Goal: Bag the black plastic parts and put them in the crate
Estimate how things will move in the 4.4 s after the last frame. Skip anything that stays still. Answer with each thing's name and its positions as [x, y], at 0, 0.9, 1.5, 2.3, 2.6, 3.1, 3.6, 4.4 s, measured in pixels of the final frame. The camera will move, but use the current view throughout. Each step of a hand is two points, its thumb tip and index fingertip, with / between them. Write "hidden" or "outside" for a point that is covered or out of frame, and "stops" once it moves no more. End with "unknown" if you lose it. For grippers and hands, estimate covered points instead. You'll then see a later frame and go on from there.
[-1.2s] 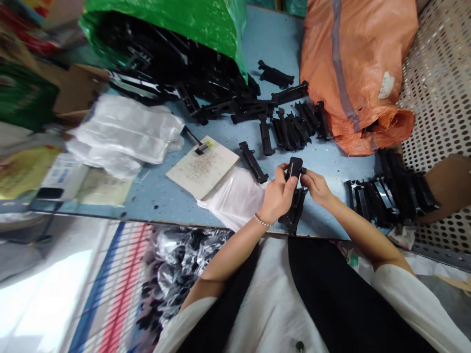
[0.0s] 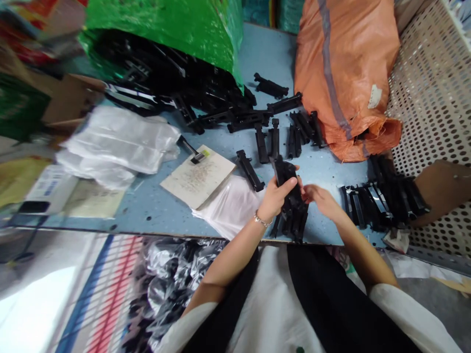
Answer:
black plastic part: [250, 171] [250, 171] [254, 164] [270, 192] [270, 196] [278, 210] [275, 215] hidden
black plastic part: [291, 141] [291, 141] [291, 141] [291, 141] [291, 141] [291, 141] [270, 177] [273, 191]
black plastic part: [286, 180] [280, 191] [282, 213] stops
left hand: [298, 177]/[298, 168] [283, 178]/[278, 175] [267, 191]/[266, 185] [272, 181]/[275, 176] [273, 190]/[273, 181] [274, 200]/[272, 190] [276, 176]/[275, 165] [279, 184]/[273, 173]
right hand: [304, 189]/[299, 196] [280, 224]/[287, 220] [256, 171]/[260, 168] [272, 221]/[281, 214] [295, 207]/[298, 210] [299, 161]/[304, 161] [294, 192]/[290, 187] [279, 218]/[285, 223]

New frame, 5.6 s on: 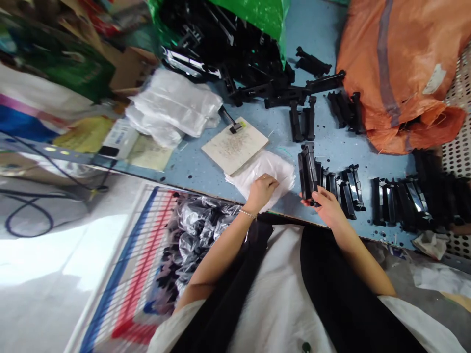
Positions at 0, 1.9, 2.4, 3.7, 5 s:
black plastic part: [322, 186] [306, 181] [308, 187] hidden hidden
pair of black plastic parts: [333, 189] [333, 189] [333, 189] [326, 189] [290, 197]
clear plastic bag: [266, 178] [188, 215] [188, 218] hidden hidden
clear plastic bag: hidden [265, 179] [267, 179] hidden [188, 219]
left hand: [277, 184]/[276, 189] [221, 211]/[221, 215] [270, 181]/[269, 181] unknown
right hand: [313, 193]/[308, 192] [314, 191]/[319, 181] [313, 197]/[312, 200] [328, 200]/[336, 193] [294, 206]/[291, 210]

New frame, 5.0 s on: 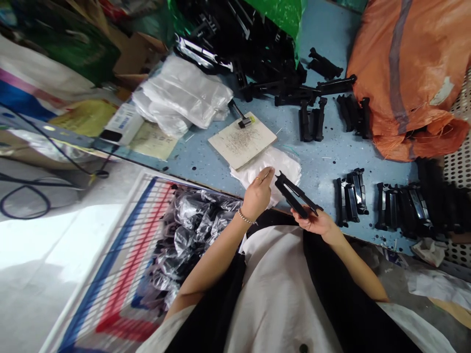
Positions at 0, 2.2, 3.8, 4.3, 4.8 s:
pair of black plastic parts: [359, 191] [359, 191] [357, 187] [333, 191] [308, 195]
clear plastic bag: [271, 175] [201, 209] [197, 211] hidden hidden
clear plastic bag: hidden [269, 177] hidden [152, 288] [152, 288]
left hand: [265, 184]/[276, 170] [228, 212]/[224, 216] unknown
right hand: [299, 205]/[296, 208] [344, 213]/[347, 207] [353, 187]/[358, 181] [342, 199]/[338, 192] [313, 203]/[310, 204]

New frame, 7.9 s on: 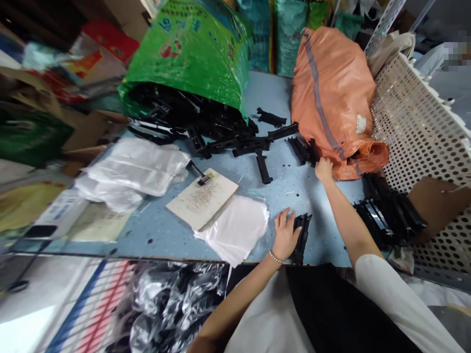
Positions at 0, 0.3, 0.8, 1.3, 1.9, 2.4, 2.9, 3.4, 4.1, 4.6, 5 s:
black plastic part: [263, 167] [263, 167] [263, 167] [263, 167] [263, 167] [263, 167] [263, 167] [255, 201] hidden hidden hidden
black plastic part: [314, 153] [291, 195] [291, 210] [284, 225] [289, 237] [289, 237] [289, 237] hidden hidden hidden hidden
black plastic part: [297, 150] [297, 150] [297, 150] [297, 150] [276, 192] [278, 205] [274, 222] hidden hidden hidden hidden
black plastic part: [251, 147] [251, 147] [251, 147] [251, 147] [251, 147] [251, 147] [251, 147] [251, 147] [275, 217] stops
left hand: [300, 226]/[297, 213] [288, 195]/[292, 186] [294, 202]/[297, 209] [284, 215]/[278, 206] [283, 193]/[268, 177] [283, 208]/[273, 191] [272, 220]/[272, 215] [260, 197]/[249, 184] [280, 220]/[268, 197] stops
right hand: [315, 160]/[315, 159] [305, 201]/[299, 205] [296, 195]/[298, 193] [290, 188]/[288, 190] [293, 199]/[290, 200] [287, 206]/[287, 211] [268, 185]/[270, 189] [266, 210]/[268, 203] [276, 213]/[286, 211] [282, 216]/[288, 210] [279, 206]/[283, 214]

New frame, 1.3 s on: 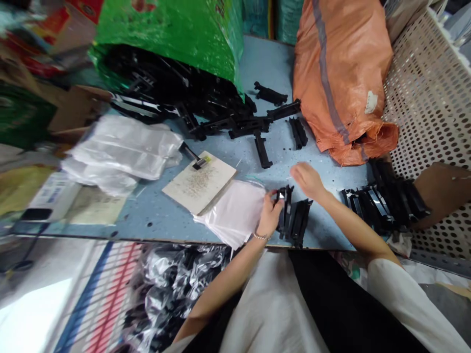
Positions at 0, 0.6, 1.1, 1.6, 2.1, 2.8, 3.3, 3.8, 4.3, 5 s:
black plastic part: [262, 150] [262, 150] [262, 150] [262, 150] [255, 185] hidden hidden hidden hidden hidden
black plastic part: [284, 210] [290, 222] [290, 222] [290, 222] hidden hidden hidden hidden hidden hidden
black plastic part: [297, 132] [276, 176] [278, 190] [274, 207] hidden hidden hidden hidden hidden hidden
black plastic part: [249, 129] [249, 129] [249, 129] [249, 129] [249, 129] [275, 202] [273, 203] [274, 201] [272, 199] [275, 216]
left hand: [285, 200]/[278, 191] [284, 178]/[268, 160] [283, 193]/[273, 175] [272, 205]/[272, 199] [259, 181]/[248, 168] [280, 206]/[268, 181] [277, 206]/[269, 184] [277, 205]/[267, 181] [275, 198]/[271, 185] [272, 207]/[272, 193]
right hand: [291, 172]/[290, 175] [295, 184]/[291, 185] [288, 191]/[288, 196] [267, 169]/[271, 173] [265, 195]/[267, 187] [276, 199]/[286, 196] [282, 201]/[289, 195] [279, 191]/[284, 199] [270, 236]/[279, 230] [301, 162]/[302, 163]

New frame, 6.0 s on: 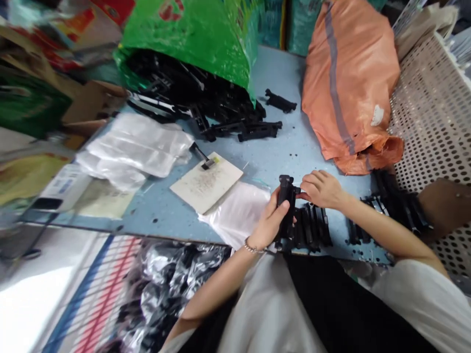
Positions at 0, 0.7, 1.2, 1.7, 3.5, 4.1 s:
black plastic part: [286, 206] [254, 218] [286, 212] [274, 218] hidden hidden
clear plastic bag: hidden [218, 227] [238, 213] [238, 213] hidden [146, 272]
left hand: [289, 201]/[284, 187] [257, 214]/[248, 197] [259, 217]/[257, 211] [243, 216]/[241, 216] unknown
right hand: [296, 196]/[300, 190] [269, 246]/[277, 251] [284, 232]/[278, 232] [283, 235]/[272, 244] [276, 227]/[285, 223] [280, 235]/[276, 247]

